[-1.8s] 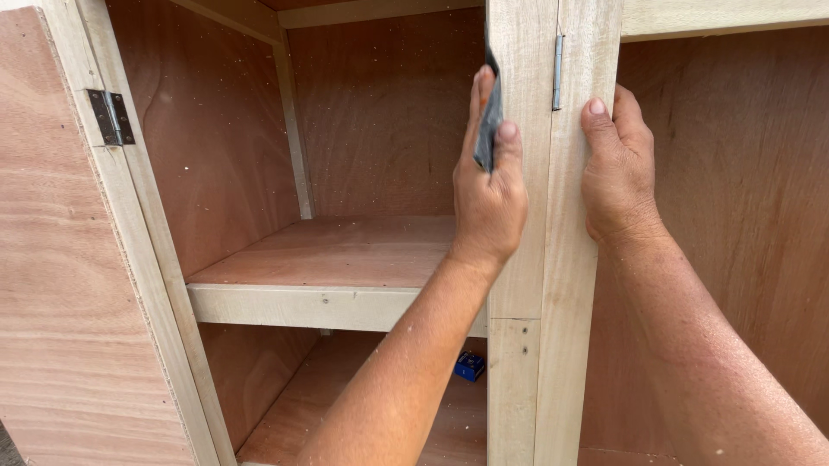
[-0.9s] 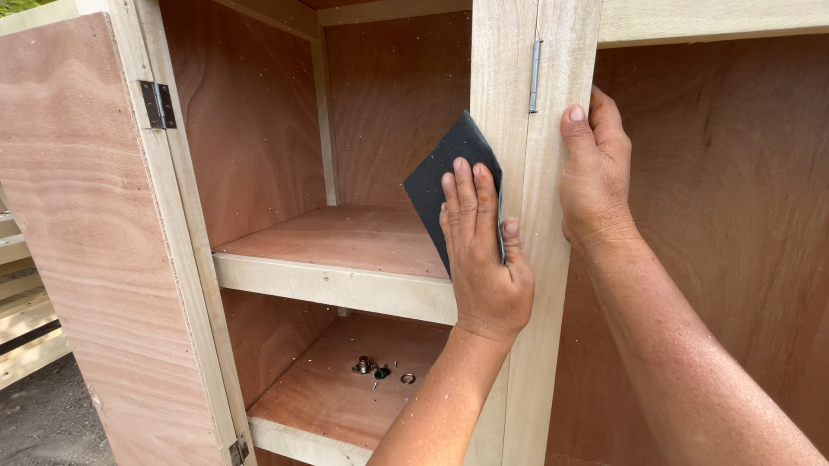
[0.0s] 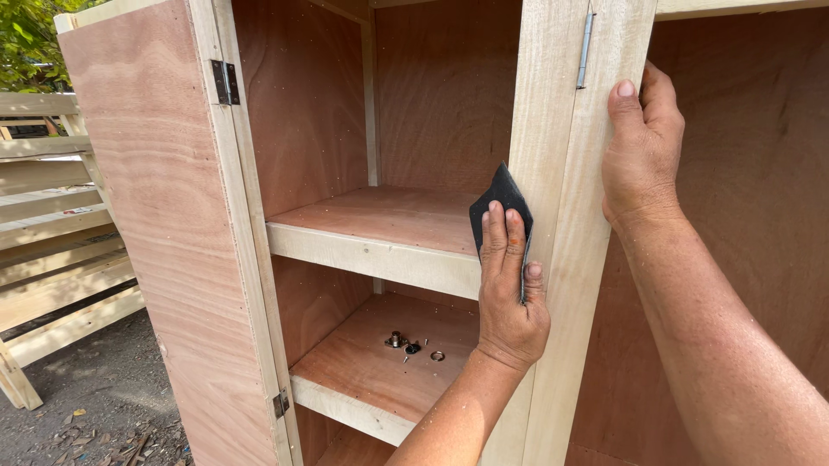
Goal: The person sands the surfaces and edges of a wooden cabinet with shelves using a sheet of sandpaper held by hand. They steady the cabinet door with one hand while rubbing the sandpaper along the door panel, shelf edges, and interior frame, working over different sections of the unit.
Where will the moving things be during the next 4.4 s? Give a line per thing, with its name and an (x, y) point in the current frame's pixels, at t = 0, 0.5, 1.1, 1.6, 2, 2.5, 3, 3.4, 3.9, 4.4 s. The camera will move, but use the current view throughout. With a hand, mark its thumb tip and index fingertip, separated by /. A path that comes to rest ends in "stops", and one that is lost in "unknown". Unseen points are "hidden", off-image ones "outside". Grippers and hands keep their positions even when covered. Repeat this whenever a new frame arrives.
dark gray sandpaper sheet: (501, 223) (492, 251) (493, 238) (500, 213) (505, 161) (519, 96) (502, 41) outside (498, 301) (525, 232)
left hand: (532, 272)/(515, 225) (531, 300)/(510, 253) (535, 290)/(521, 238) (542, 267)/(525, 214) (540, 219)/(521, 165) (546, 147)/(524, 91) (562, 68)/(554, 11) (562, 31)/outside (537, 333)/(533, 277) (538, 270)/(521, 215)

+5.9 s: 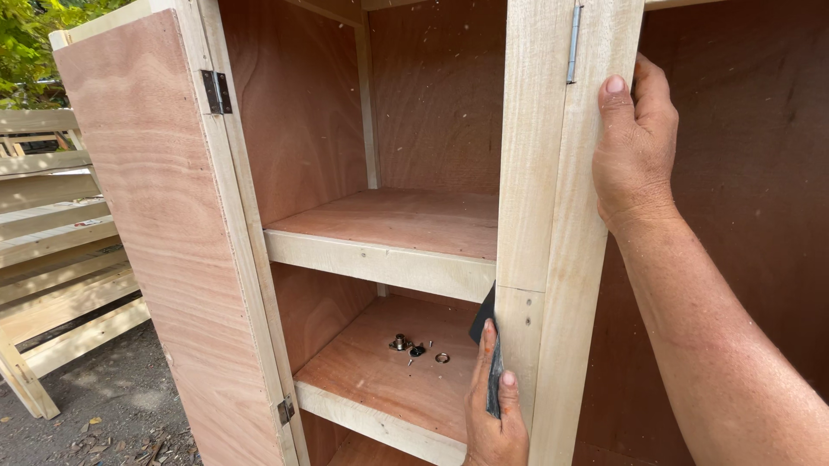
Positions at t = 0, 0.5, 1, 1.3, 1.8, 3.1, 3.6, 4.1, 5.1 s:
dark gray sandpaper sheet: (488, 347) (481, 350) (439, 301) (427, 265) (414, 240) (479, 322) (476, 344) (471, 357) (468, 375)
left hand: (506, 360)/(490, 322) (485, 353)/(481, 314) (443, 257)/(442, 265) (352, 299)/(407, 245) (423, 256)/(439, 249) (499, 351)/(505, 351) (487, 367)/(491, 378) (481, 374)/(497, 392) (480, 387)/(490, 407)
right hand: (616, 77)/(619, 57) (614, 79)/(620, 59) (457, 280)/(421, 229) (447, 243)/(440, 223) (523, 168)/(539, 116) (580, 123)/(600, 114) (580, 121)/(599, 116) stops

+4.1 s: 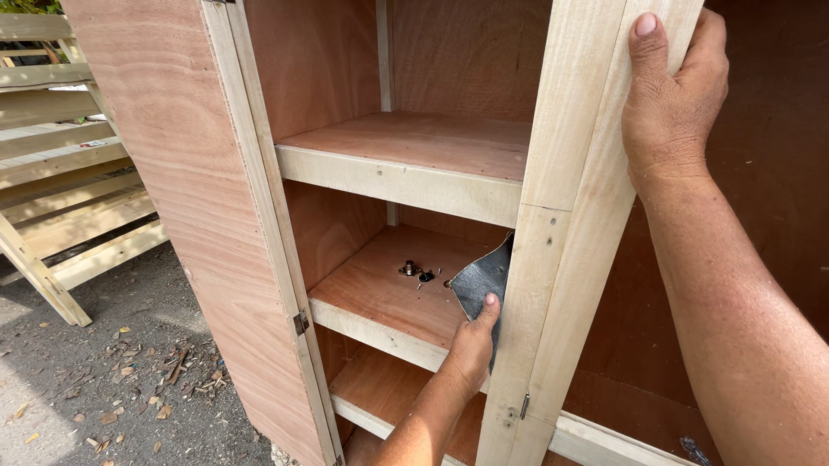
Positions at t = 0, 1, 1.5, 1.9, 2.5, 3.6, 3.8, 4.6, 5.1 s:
dark gray sandpaper sheet: (483, 285) (479, 302) (477, 318) (476, 284) (472, 325) (480, 316) (499, 237) (529, 309) (519, 275)
left hand: (493, 301)/(506, 319) (491, 313)/(497, 332) (495, 324)/(485, 334) (491, 305)/(492, 311) (486, 324)/(473, 339) (504, 314)/(492, 311) (529, 276)/(503, 238) (554, 338)/(539, 277) (536, 307)/(524, 250)
right hand: (644, 19)/(662, 22) (640, 18)/(660, 18) (635, 18)/(658, 18) (633, 18)/(656, 19) (629, 21)/(654, 20) (622, 20)/(649, 20) (622, 20)/(650, 21) (630, 22)/(652, 23) (636, 33)/(617, 52)

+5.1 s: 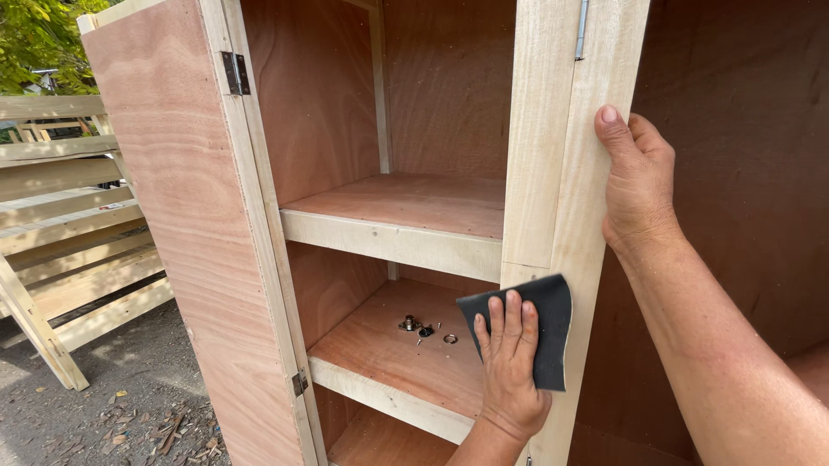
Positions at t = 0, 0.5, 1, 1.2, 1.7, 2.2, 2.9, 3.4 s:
dark gray sandpaper sheet: (522, 329) (526, 265) (528, 262) (528, 303) (526, 323) (531, 337) (528, 327) (536, 207)
left hand: (541, 362)/(525, 304) (538, 307)/(530, 246) (540, 306)/(533, 247) (547, 324)/(532, 268) (544, 334)/(534, 276) (541, 339)/(544, 282) (547, 348)/(535, 293) (554, 248)/(541, 180)
right hand: (606, 108)/(593, 123) (607, 112)/(594, 121) (609, 113)/(596, 118) (609, 114)/(595, 122) (611, 116)/(598, 123) (609, 117)/(597, 118) (611, 120)/(596, 118) (651, 117)/(608, 120)

